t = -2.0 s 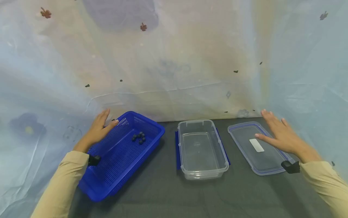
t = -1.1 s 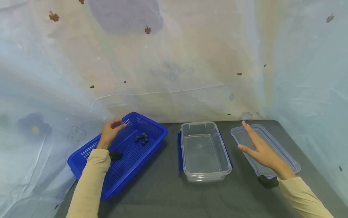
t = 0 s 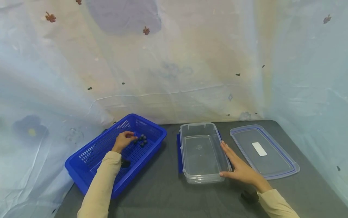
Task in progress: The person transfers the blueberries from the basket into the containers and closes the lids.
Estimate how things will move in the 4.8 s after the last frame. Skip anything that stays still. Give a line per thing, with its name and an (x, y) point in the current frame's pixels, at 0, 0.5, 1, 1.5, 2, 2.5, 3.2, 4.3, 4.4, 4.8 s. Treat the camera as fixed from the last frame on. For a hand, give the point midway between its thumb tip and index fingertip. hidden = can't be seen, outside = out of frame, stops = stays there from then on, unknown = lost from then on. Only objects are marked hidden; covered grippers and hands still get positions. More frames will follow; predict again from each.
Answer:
dark blueberry: (135, 142) (136, 142) (135, 141) (130, 135) (132, 129) (142, 125) (166, 122) (200, 119) (201, 119) (206, 123)
left hand: (132, 137) (132, 142) (131, 142) (126, 136) (129, 130) (138, 125) (162, 122) (196, 119) (198, 119) (203, 123)

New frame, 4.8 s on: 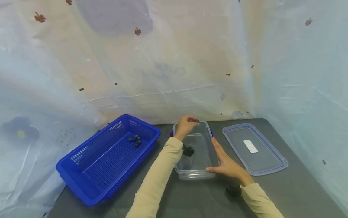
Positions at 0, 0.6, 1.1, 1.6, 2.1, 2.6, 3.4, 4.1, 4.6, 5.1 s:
dark blueberry: (198, 121) (201, 129) (201, 138) (199, 141) (198, 136) stops
left hand: (196, 122) (199, 131) (198, 140) (197, 139) (198, 127) (193, 118) (163, 117) (134, 122) (129, 134) (130, 144)

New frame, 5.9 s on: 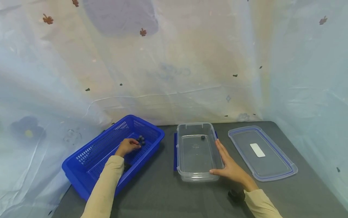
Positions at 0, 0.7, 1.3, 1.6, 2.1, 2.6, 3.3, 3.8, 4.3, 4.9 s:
dark blueberry: (140, 145) (137, 133) (146, 123) (157, 121) (174, 120) (189, 121) (199, 127) (204, 136) (203, 144) (202, 150)
left hand: (137, 147) (133, 134) (143, 124) (153, 121) (171, 120) (186, 121) (197, 127) (203, 135) (201, 144) (201, 147)

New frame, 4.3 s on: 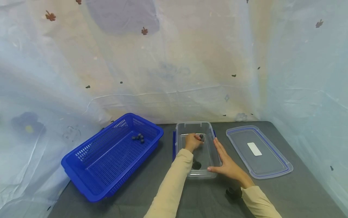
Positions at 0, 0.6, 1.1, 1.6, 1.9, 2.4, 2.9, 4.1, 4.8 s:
left hand: (200, 142) (199, 145) (200, 142) (201, 131) (199, 127) (194, 123) (183, 119) (136, 119) (135, 131)

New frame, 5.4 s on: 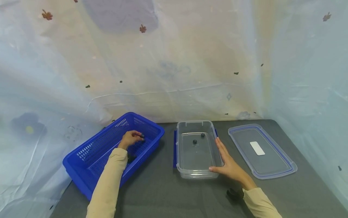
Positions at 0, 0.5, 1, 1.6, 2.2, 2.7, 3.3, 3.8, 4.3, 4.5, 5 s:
dark blueberry: (143, 140) (143, 140) (142, 140) (137, 133) (138, 124) (144, 121) (156, 116) (176, 116) (199, 124) (203, 130) (207, 139)
left hand: (139, 138) (141, 141) (139, 142) (134, 134) (135, 125) (141, 121) (154, 116) (174, 116) (196, 125) (201, 130) (206, 140)

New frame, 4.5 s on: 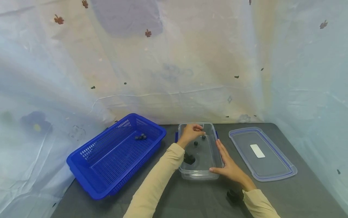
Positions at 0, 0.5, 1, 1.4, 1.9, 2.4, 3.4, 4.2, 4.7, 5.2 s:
dark blueberry: (204, 131) (208, 140) (210, 146) (211, 150) stops
left hand: (202, 131) (207, 141) (208, 147) (206, 144) (203, 131) (183, 117) (135, 119) (132, 138) (134, 139) (133, 141)

